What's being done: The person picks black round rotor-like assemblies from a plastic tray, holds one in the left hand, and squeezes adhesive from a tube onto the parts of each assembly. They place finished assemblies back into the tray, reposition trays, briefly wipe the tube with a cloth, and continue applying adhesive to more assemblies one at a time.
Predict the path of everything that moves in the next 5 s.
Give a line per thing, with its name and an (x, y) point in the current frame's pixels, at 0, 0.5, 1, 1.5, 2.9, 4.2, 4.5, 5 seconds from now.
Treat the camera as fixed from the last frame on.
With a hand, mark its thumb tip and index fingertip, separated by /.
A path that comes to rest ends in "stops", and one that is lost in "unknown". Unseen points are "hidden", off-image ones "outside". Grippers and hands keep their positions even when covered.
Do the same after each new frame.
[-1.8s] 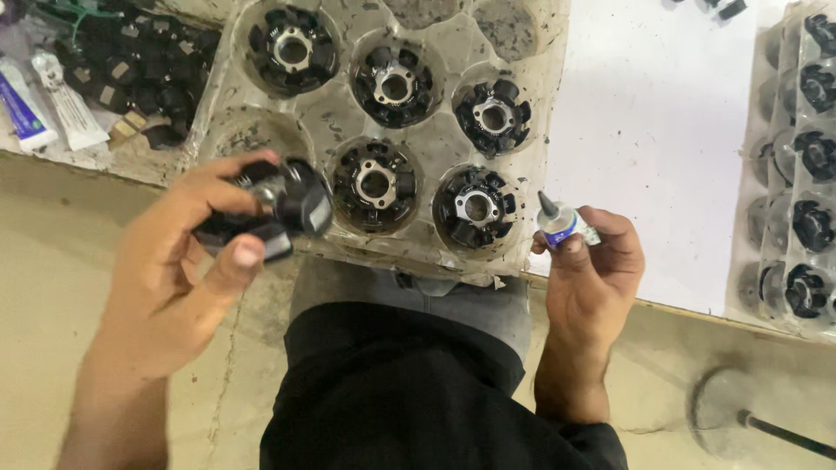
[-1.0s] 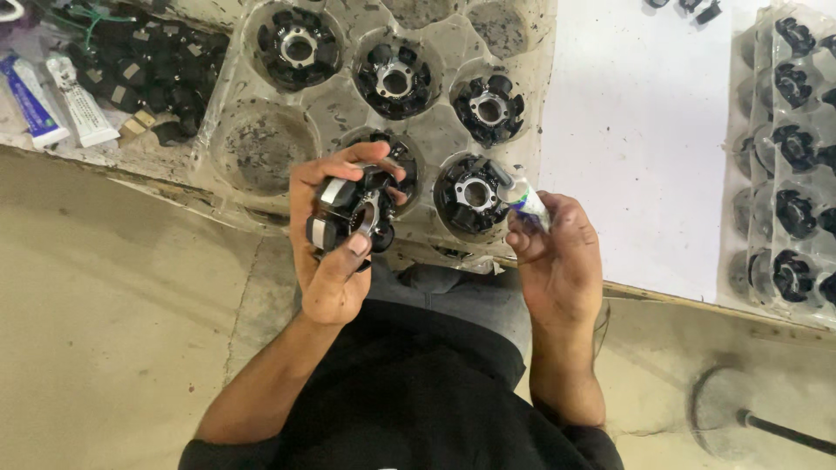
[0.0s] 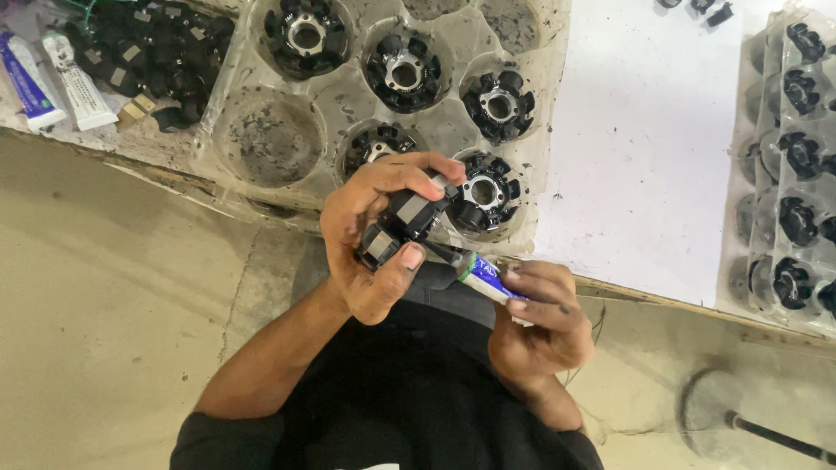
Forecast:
blue and white adhesive tube: (486, 278) (481, 289) (485, 295) (487, 293) (519, 266) (478, 305) (468, 310) (477, 311)
black round rotor assembly: (408, 219) (408, 223) (404, 213) (399, 222) (274, 145) stops
black round rotor assembly: (306, 35) (306, 35) (306, 35) (306, 35) (308, 38) (400, 238) (410, 242) (413, 238)
left hand: (417, 247)/(427, 184) (420, 244)/(431, 188) (388, 223)/(411, 180) (349, 211)/(396, 172) (284, 60)/(287, 43) (382, 263)/(401, 214) (394, 262)/(422, 221) (390, 246)/(420, 217)
right hand: (497, 283)/(519, 302) (496, 301)/(506, 317) (499, 307)/(511, 323) (497, 303)/(506, 324) (527, 280)/(563, 298) (492, 313)/(517, 338) (481, 325)/(492, 346) (480, 326)/(497, 341)

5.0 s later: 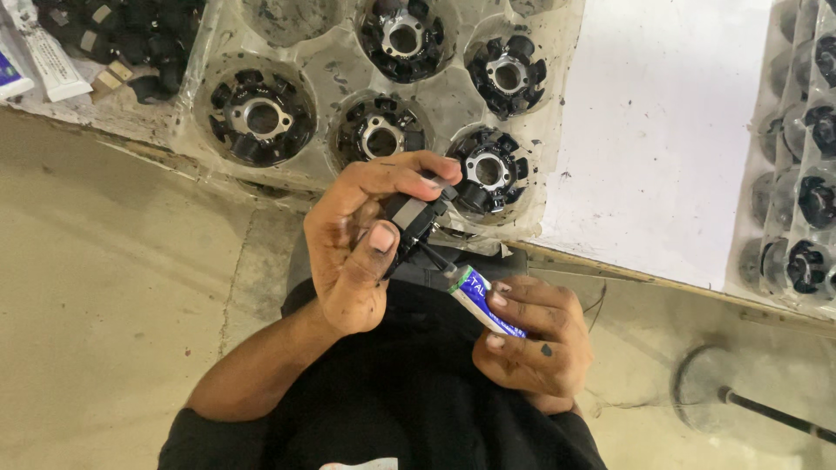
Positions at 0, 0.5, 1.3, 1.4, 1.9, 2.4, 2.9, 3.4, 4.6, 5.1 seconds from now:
blue and white adhesive tube: (479, 295) (492, 294) (487, 294) (487, 288) (565, 272) (571, 252) (493, 81) (459, 64) hidden hidden
black round rotor assembly: (260, 117) (260, 117) (260, 117) (260, 117) (260, 117) (260, 117) (260, 117) (266, 152) hidden hidden
black round rotor assembly: (413, 222) (389, 216) (402, 219) (401, 216) (184, 13) outside outside outside (744, 99) outside
left hand: (388, 231)/(421, 198) (335, 209)/(382, 170) (342, 191)/(398, 164) (341, 189)/(398, 164) outside outside outside outside (668, 79)/(644, 100) outside
right hand: (483, 312)/(501, 329) (498, 302)/(519, 329) (499, 304)/(523, 327) (500, 297)/(527, 323) (569, 284)/(607, 309) (581, 260)/(604, 278) (529, 68)/(539, 39) (340, 169)/(301, 166) unknown

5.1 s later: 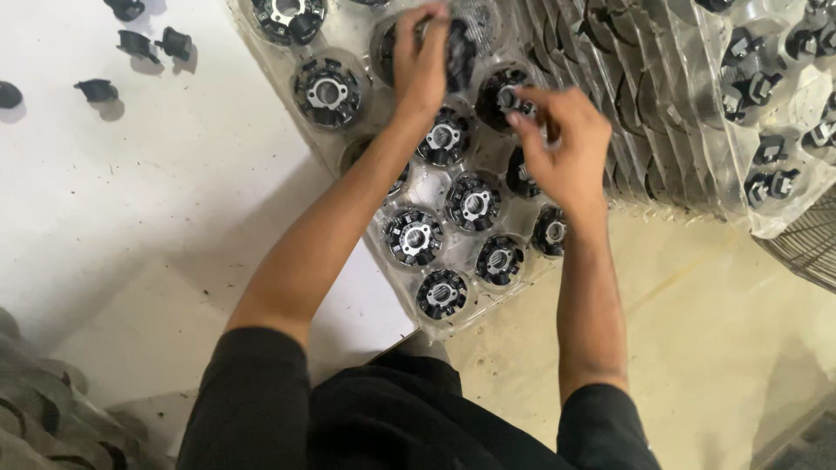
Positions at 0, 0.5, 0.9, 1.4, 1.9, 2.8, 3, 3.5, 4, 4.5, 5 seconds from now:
blue and white adhesive tube: hidden hidden hidden outside outside (210, 398) (215, 391) (218, 438) outside outside outside
left hand: outside (396, 97)/(386, 90) outside outside outside unknown
right hand: (520, 117)/(524, 97) (408, 290)/(408, 276) (228, 414)/(211, 387) (195, 412)/(176, 410) outside outside/(191, 453) (183, 467)/(201, 448) outside outside outside outside

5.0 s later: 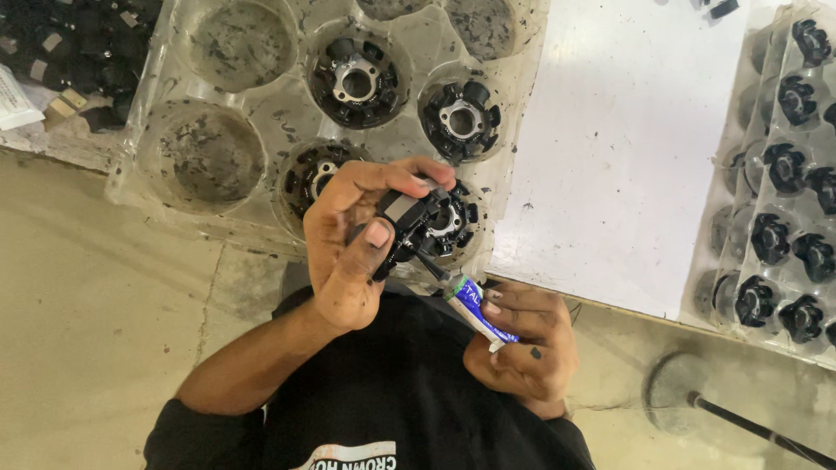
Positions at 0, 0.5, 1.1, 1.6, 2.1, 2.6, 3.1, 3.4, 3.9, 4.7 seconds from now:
blue and white adhesive tube: (473, 305) (480, 300) (480, 300) (500, 280) (498, 279) (519, 296) (504, 287) (481, 296) (466, 310) (478, 307)
black round rotor assembly: (405, 225) (393, 225) (398, 221) hidden hidden hidden outside stops
black round rotor assembly: (357, 82) (357, 82) (357, 82) (357, 82) (357, 82) (393, 135) (374, 204) (379, 233) (407, 239) (387, 235)
left hand: (379, 230)/(412, 196) (335, 207)/(385, 170) (344, 189)/(398, 171) unknown
right hand: (491, 320)/(508, 349) (487, 306)/(517, 340) (489, 304)/(516, 339) (499, 290)/(542, 317) (494, 284)/(535, 306) (524, 306)/(564, 324) (508, 295)/(550, 314) (487, 295)/(519, 332) (466, 321)/(486, 349) (490, 311)/(509, 346)

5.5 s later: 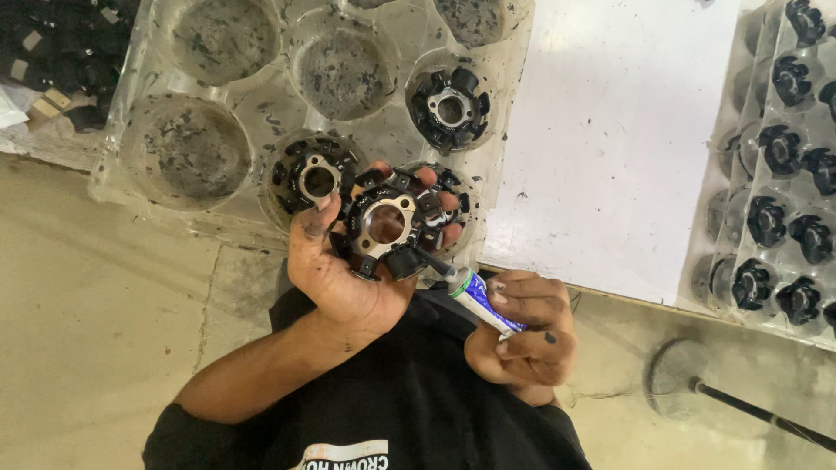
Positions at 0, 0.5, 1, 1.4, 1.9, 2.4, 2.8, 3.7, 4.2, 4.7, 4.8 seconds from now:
blue and white adhesive tube: (479, 299) (503, 284) (508, 277) (523, 263) (511, 253) (484, 297) (472, 296) (476, 301) (493, 293) (492, 289) (500, 286)
black round rotor assembly: (385, 223) (332, 126) (346, 70) stops
black round rotor assembly: (316, 179) (316, 179) (316, 179) (317, 196) (380, 236) (427, 227) (440, 225) (407, 206) (410, 215) (407, 216) (403, 209)
left hand: (326, 198)/(384, 169) (277, 85)/(330, 81) (337, 119)/(340, 109) (346, 242)/(317, 196) (321, 275)/(327, 147) (385, 234)/(419, 183) (400, 245)/(422, 194) (339, 204)/(391, 172) (350, 201)/(402, 169) (348, 189)/(404, 172) (338, 177)/(398, 163)
right hand: (496, 298)/(514, 333) (502, 284)/(544, 319) (507, 281)/(547, 309) (524, 275)/(558, 296) (508, 268)/(548, 279) (487, 296)/(520, 333) (481, 304)/(499, 336) (487, 307)/(506, 335) (501, 292)/(521, 331) (501, 289)/(524, 326) (511, 284)/(544, 324)

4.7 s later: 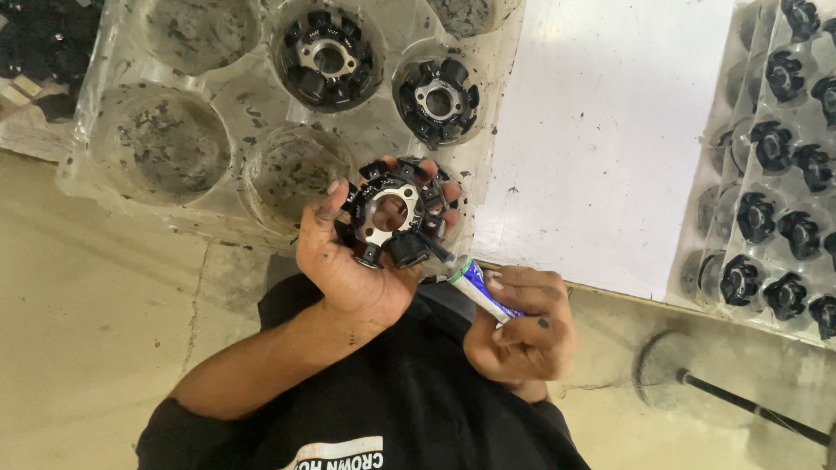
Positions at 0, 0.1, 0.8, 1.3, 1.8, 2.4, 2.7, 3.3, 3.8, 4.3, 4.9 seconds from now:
blue and white adhesive tube: (479, 286) (488, 283) (537, 282) (551, 301) (540, 296) (491, 281) (476, 296) (471, 305) (473, 309) (490, 305) (483, 304)
black round rotor assembly: (389, 211) (385, 204) (307, 178) stops
black round rotor assembly: (441, 189) (441, 189) (441, 189) (434, 212) (429, 192) (414, 169) (419, 205) (444, 222) (439, 217) (407, 221) (407, 224)
left hand: (331, 183)/(389, 166) (321, 170)/(383, 156) (329, 165)/(353, 144) (399, 199)/(388, 155) (370, 189)/(337, 148) (333, 181)/(364, 136) (313, 170)/(392, 151) (388, 249)/(422, 208) (382, 230)/(421, 199) (337, 204)/(391, 171) (345, 193)/(401, 172)
right hand: (489, 285)/(511, 323) (498, 281)/(531, 321) (530, 281)/(568, 319) (551, 309)/(583, 340) (543, 304)/(577, 329) (489, 292)/(528, 317) (482, 293)/(516, 329) (477, 316)/(494, 344) (485, 315)/(498, 341) (503, 304)/(521, 345) (494, 313)/(507, 342)

